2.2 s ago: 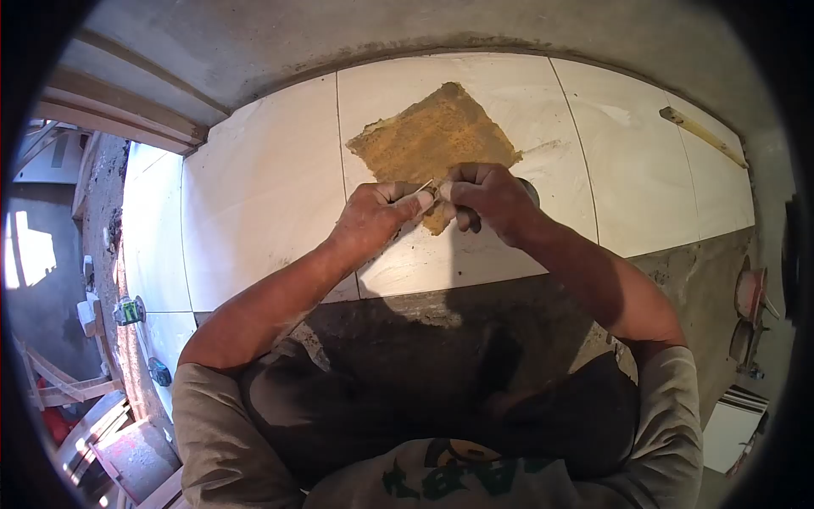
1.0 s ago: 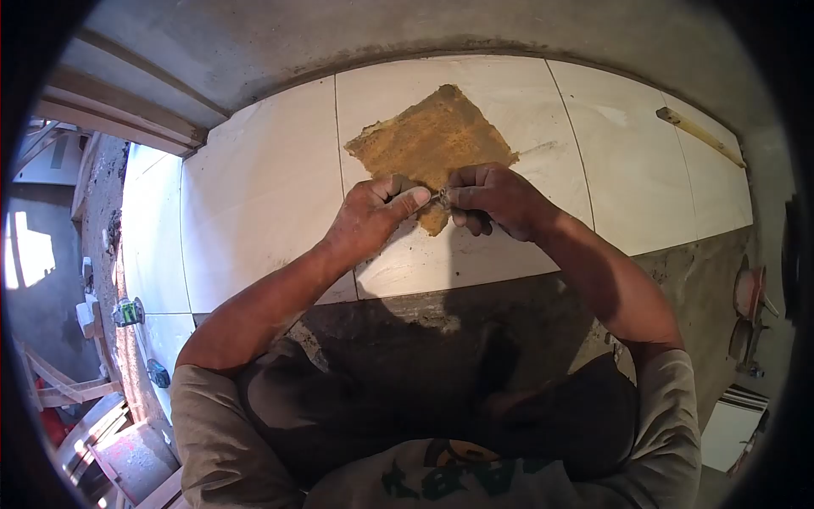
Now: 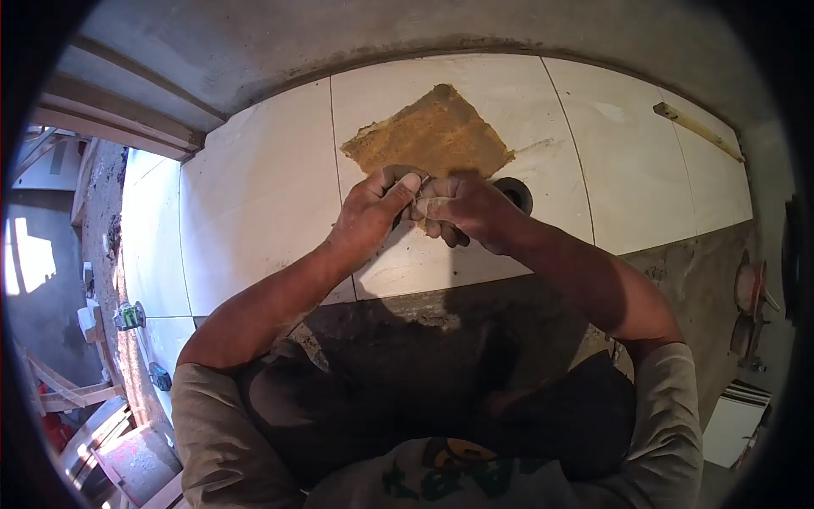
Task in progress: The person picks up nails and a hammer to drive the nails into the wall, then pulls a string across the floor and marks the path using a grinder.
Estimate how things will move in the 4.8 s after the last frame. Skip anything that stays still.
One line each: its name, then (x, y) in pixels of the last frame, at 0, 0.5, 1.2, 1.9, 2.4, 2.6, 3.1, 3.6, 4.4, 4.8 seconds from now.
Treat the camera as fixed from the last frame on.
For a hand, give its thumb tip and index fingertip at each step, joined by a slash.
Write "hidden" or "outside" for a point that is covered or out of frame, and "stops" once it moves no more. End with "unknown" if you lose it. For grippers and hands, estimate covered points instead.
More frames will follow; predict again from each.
long steel nail with string: (420, 183) (402, 170) (394, 165) (403, 177) (408, 172) (411, 171) (411, 172) (408, 175) (416, 182) (421, 182)
left hand: (415, 174)/(422, 188) (393, 167)/(401, 183) (387, 160)/(391, 180) (394, 170)/(395, 188) (394, 173)/(401, 191) (401, 176)/(409, 187) (404, 174)/(410, 185) (399, 171)/(402, 194) (407, 174)/(408, 204) (412, 176)/(412, 204)
right hand: (423, 209)/(426, 219) (426, 211)/(429, 222) (431, 215)/(435, 224) (424, 193)/(431, 203) (426, 191)/(431, 201) (426, 191)/(432, 200) (429, 196)/(439, 206) (431, 197)/(440, 206) (427, 197)/(440, 201) (425, 190)/(429, 197)

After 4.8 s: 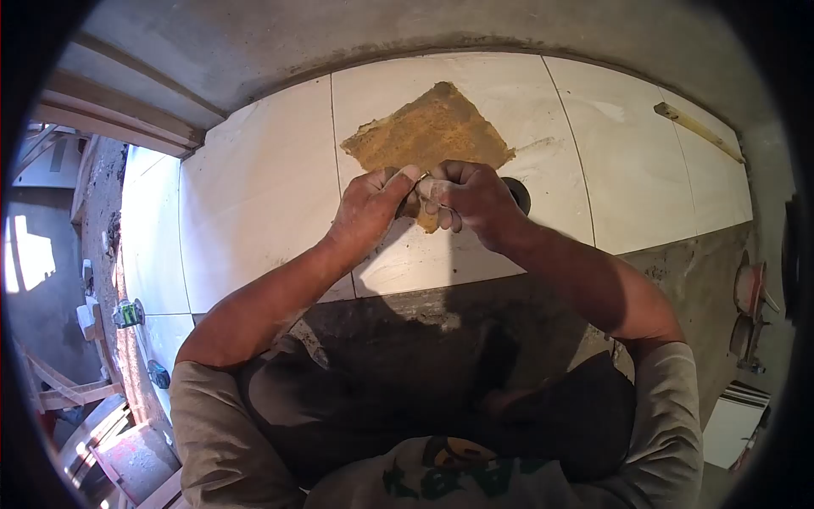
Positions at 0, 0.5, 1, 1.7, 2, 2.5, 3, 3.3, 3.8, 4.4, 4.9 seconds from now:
long steel nail with string: (421, 178) (425, 177) (416, 172) (418, 174) (417, 175) (410, 168) (404, 164) (403, 164) (403, 170) (415, 178) (428, 198)
left hand: (412, 172)/(412, 200) (417, 175)/(417, 199) (409, 170)/(408, 200) (412, 170)/(408, 201) (409, 170)/(407, 202) (403, 167)/(403, 197) (394, 160)/(393, 200) (395, 158)/(396, 194) (386, 161)/(395, 186) (401, 171)/(401, 200) (415, 198)/(414, 225)
right hand: (425, 187)/(429, 193) (427, 191)/(437, 195) (427, 196)/(430, 196) (424, 188)/(431, 194) (426, 193)/(433, 199) (428, 196)/(434, 201) (431, 198)/(435, 202) (431, 198)/(435, 204) (437, 198)/(437, 201) (457, 207)/(445, 194) (458, 203)/(446, 184)

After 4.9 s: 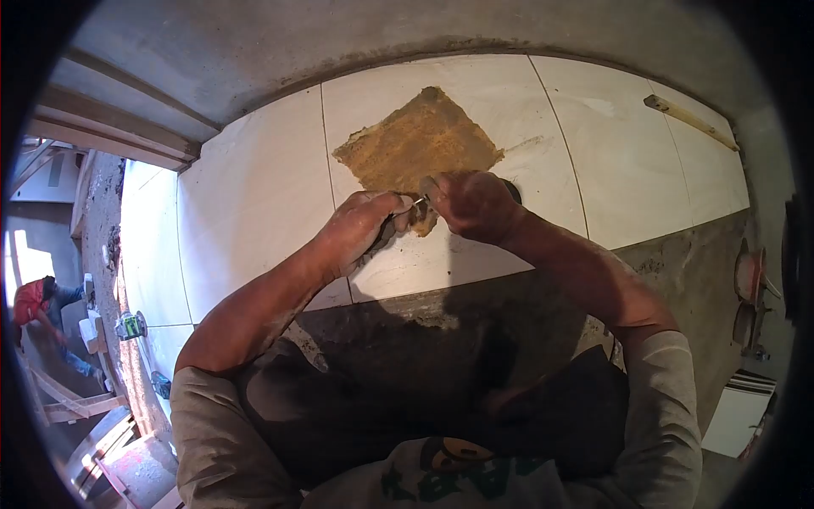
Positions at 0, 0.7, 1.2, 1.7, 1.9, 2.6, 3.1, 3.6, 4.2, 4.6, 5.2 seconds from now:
long steel nail with string: (415, 202) (385, 200) (348, 186) (321, 197) (303, 211) (306, 199) (309, 162) (352, 200) (285, 204) (273, 208) (293, 193)
torn brown cardboard piece: (418, 146) (418, 146) (418, 146) (418, 146) (414, 159) (582, 129) (586, 138) stops
round spool of white string: (511, 192) (511, 192) (511, 192) (511, 192) (511, 192) (511, 192) (511, 192) (497, 205) (438, 275) (431, 308) hidden
left hand: (402, 203)/(403, 229) (382, 210)/(380, 198) (351, 194)/(348, 180) (332, 203)/(331, 190) (317, 218)/(319, 204) (313, 205)/(312, 191) (315, 174)/(316, 157) (350, 227)/(349, 213) (289, 214)/(286, 200) (269, 221)/(272, 208) (286, 202)/(285, 190)
right hand: (447, 205)/(434, 188) (444, 208)/(448, 204) (439, 237)/(439, 232) (470, 148)/(490, 126) (454, 151)/(476, 141) (596, 159)/(619, 154) (505, 172)/(509, 155) (499, 205)/(497, 186) (444, 270)/(442, 253) (449, 323)/(448, 302) (625, 355)/(628, 355)

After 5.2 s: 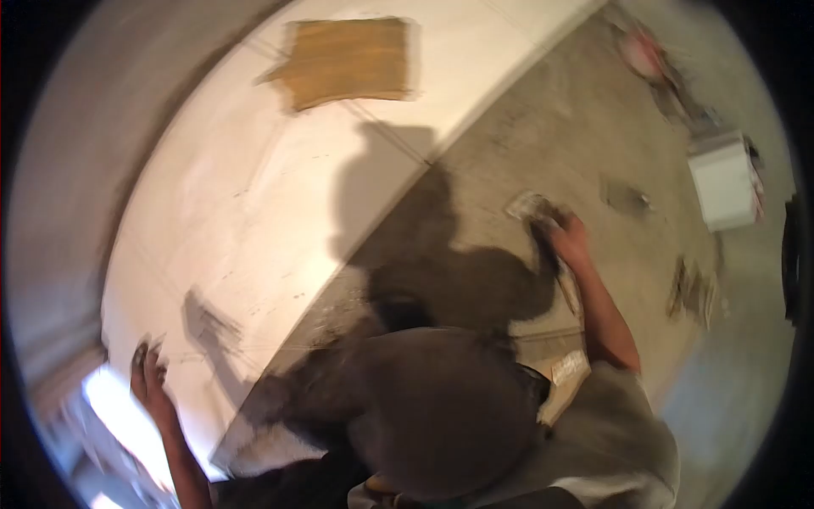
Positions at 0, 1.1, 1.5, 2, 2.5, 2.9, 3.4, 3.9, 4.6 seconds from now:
long steel nail with string: (149, 342) (89, 294) (98, 243) (105, 229) stops
claw hammer: (547, 239) (561, 193) (451, 101) (340, 149) (318, 166) (308, 185) (303, 194) (219, 196) (223, 213)
left hand: (148, 356)/(146, 343) (85, 292)/(88, 289) (97, 239)/(95, 238) (105, 226)/(105, 229) stops
right hand: (548, 223)/(554, 219) (569, 215)/(569, 216) (470, 138)/(475, 133) (361, 178)/(362, 169) (335, 192)/(331, 180) (326, 207)/(320, 196) (321, 214)/(316, 203) (237, 224)/(239, 211) (240, 230)/(245, 216)

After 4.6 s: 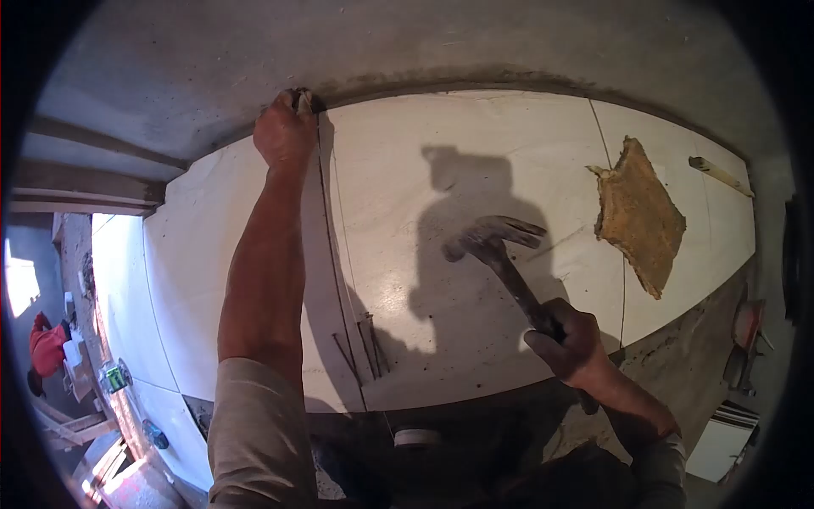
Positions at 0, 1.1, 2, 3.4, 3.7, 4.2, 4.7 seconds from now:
round spool of white string: (417, 440) (417, 440) (417, 440) (417, 440) (417, 440) (417, 440) (431, 430)
claw hammer: (519, 290) (346, 133) (351, 131) (471, 234) (507, 277) (535, 293) (526, 313)
bunch of long steel nails: (364, 349) (364, 349) (364, 349) (364, 349) (368, 337) (434, 328) (432, 336)
left hand: (309, 94)/(297, 101) (299, 107)/(293, 104) (310, 109)/(301, 111) (348, 335)/(322, 323) (389, 357)/(354, 343) (437, 331)/(404, 312) (434, 465)/(456, 435)
right hand: (535, 334)/(546, 324) (360, 148)/(382, 159) (361, 143)/(385, 158) (498, 266)/(503, 283) (533, 311)/(532, 318) (559, 329)/(555, 337) (549, 348)/(543, 351)

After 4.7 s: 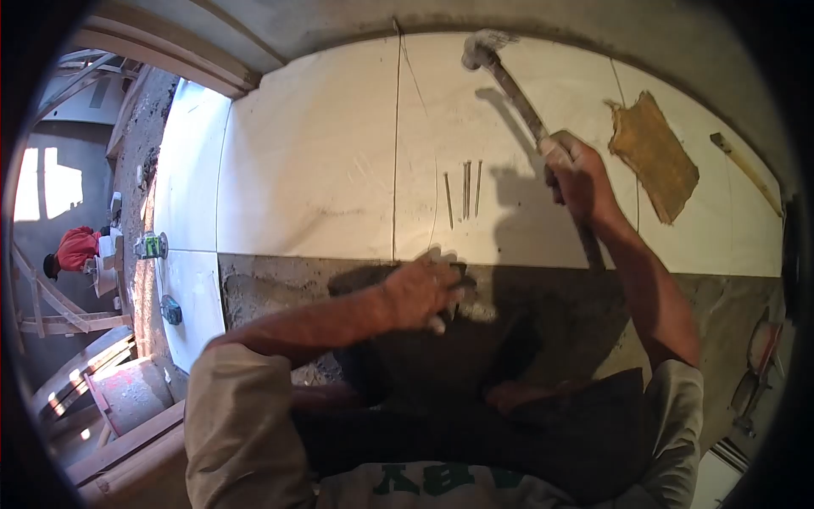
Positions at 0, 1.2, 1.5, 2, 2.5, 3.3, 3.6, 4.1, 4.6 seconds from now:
round spool of white string: (448, 295) (372, 276) (370, 290) (357, 276) (348, 271) (349, 278) stops
claw hammer: (527, 115) (424, 34) (409, 34) (416, 45) (416, 51) stops
left hand: (444, 322)/(471, 285) (349, 262)/(361, 240) (349, 271)/(369, 252) (339, 253)/(356, 237) (329, 246)/(347, 230) stops
right hand: (547, 141)/(547, 164) (426, 41)/(441, 51) (407, 42)/(424, 47) (412, 49)/(426, 55) (412, 55)/(428, 62) stops

